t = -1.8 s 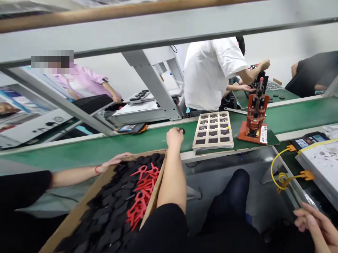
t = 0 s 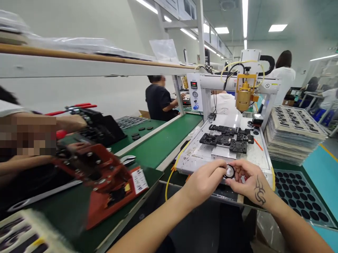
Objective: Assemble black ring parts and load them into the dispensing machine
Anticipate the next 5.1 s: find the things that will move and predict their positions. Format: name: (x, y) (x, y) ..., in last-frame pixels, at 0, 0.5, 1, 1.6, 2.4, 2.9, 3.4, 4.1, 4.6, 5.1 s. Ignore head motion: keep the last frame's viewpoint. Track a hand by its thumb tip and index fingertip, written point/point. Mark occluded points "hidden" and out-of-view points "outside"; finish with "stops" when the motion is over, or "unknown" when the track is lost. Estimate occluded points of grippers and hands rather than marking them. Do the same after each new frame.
black ring part: (229, 171) (289, 158) (271, 143) (242, 135) (238, 133) stops
black ring part: (242, 138) (244, 134) (247, 130) (224, 137) (199, 181) (218, 207) (217, 209) (222, 196) (212, 208) (214, 214)
black round cover disc: hidden hidden hidden hidden hidden hidden hidden (244, 203) (229, 206) (232, 213)
left hand: (223, 172)/(230, 173) (247, 140)/(244, 133) (250, 132)/(247, 129) (226, 144)/(227, 136) (201, 185)/(203, 175) (217, 214)/(222, 203) (216, 218)/(220, 207) (223, 202)/(223, 194) (216, 217)/(215, 201) (210, 212)/(217, 203)
right hand: (227, 179)/(227, 167) (280, 162)/(280, 155) (265, 146)/(266, 142) (243, 138)/(244, 138) (266, 166)/(269, 164) (233, 203)/(230, 205) (226, 204)/(219, 201) (244, 203)/(243, 200) (228, 202)/(233, 204) (231, 207)/(237, 218)

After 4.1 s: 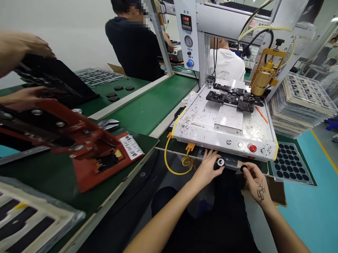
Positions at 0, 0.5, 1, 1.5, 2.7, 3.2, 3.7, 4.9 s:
black ring part: (221, 162) (216, 173) (219, 178) (220, 181) (223, 183) (222, 180) (220, 174) (218, 177)
black round cover disc: (243, 169) (232, 172) (236, 177) (234, 179) (223, 182) (222, 178) (220, 174) (217, 177)
left hand: (222, 167)/(223, 161) (222, 181)/(217, 167) (216, 178)/(221, 169) (216, 178)/(222, 171) (221, 183)/(225, 172) (221, 186)/(223, 172) (218, 179)/(218, 173) (217, 182)/(219, 178)
right hand: (244, 168)/(242, 166) (233, 169)/(235, 170) (236, 173)/(239, 181) (235, 174)/(239, 183) (225, 179)/(229, 186) (224, 180)/(228, 180) (223, 173)/(224, 174) (219, 177)/(219, 178)

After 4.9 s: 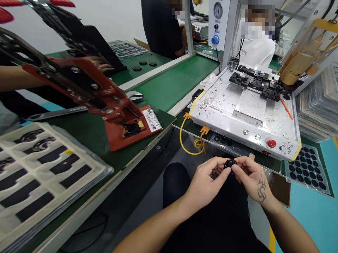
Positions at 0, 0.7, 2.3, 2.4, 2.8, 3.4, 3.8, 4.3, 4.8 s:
black ring part: (276, 86) (276, 86) (276, 86) (276, 86) (276, 86) (276, 86) (277, 97) (278, 92) (280, 82)
black ring part: hidden hidden (56, 117) (103, 120) (244, 153) outside outside (330, 113) (284, 97)
left hand: (230, 169)/(232, 165) (39, 181)/(34, 167) (37, 116)/(32, 106) (81, 120)/(80, 112) (224, 151)/(231, 153) (274, 106)/(278, 94) (274, 106)/(271, 99) unknown
right hand: (232, 165)/(232, 165) (227, 165)/(223, 153) unknown

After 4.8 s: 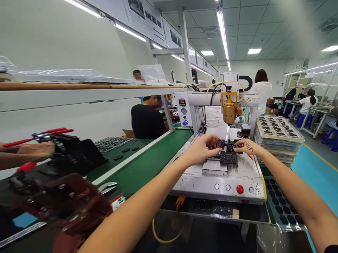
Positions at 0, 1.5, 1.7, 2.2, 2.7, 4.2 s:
black ring part: (218, 144) (199, 176) (190, 190) (208, 218) (207, 230) (211, 219)
black ring part: (234, 146) (232, 148) (227, 145) stops
left hand: (222, 150)/(220, 143) (199, 185)/(200, 171) (193, 198)/(193, 184) (207, 229)/(210, 216) (207, 242)/(211, 226) (212, 227)/(212, 213)
right hand: (234, 150)/(234, 147) (235, 145)/(236, 144) (252, 162)/(252, 160) (233, 211)/(231, 212) (212, 217)/(208, 213) (231, 221)/(231, 216)

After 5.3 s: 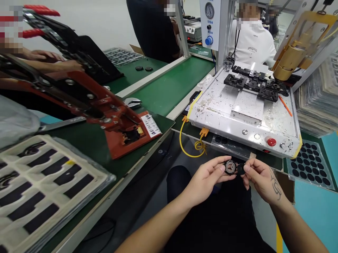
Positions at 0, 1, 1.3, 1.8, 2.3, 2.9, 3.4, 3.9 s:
black round cover disc: (241, 169) (232, 169) (233, 169) (232, 166) (231, 162) (231, 166) (231, 167) (226, 164)
left hand: (227, 166)/(232, 158) (230, 171)/(235, 160) (230, 172)/(235, 161) (230, 175)/(234, 158) (230, 169)/(230, 161) (229, 172)/(232, 169) (230, 171)/(232, 170) (225, 169)/(227, 170)
right hand: (244, 166)/(245, 172) (237, 168)/(239, 174) (237, 168)/(239, 175) (234, 169)/(235, 167) (234, 163)/(234, 162) (233, 167)/(233, 167) (233, 167)/(233, 168) (228, 167)/(228, 167)

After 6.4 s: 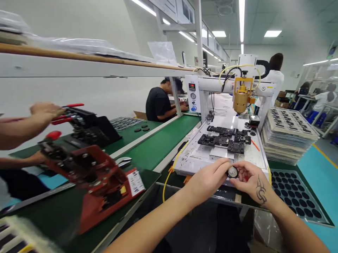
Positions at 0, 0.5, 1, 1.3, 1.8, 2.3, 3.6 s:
black ring part: (240, 138) (243, 135) (244, 128) (236, 129) (212, 147) (200, 169) (202, 208)
black ring part: (232, 172) (280, 159) (262, 143) (244, 136) (240, 138) (239, 135) (239, 135)
left hand: (224, 173)/(233, 167) (245, 140)/(241, 137) (246, 134)/(244, 130) (238, 134)/(238, 129) (213, 155)/(215, 146) (201, 175)/(204, 163) (202, 218)/(206, 207)
right hand: (230, 179)/(232, 168) (273, 165)/(275, 157) (257, 146)/(259, 142) (241, 140)/(244, 137) (241, 138)/(241, 139) (254, 143)/(252, 142) (211, 202)/(206, 200)

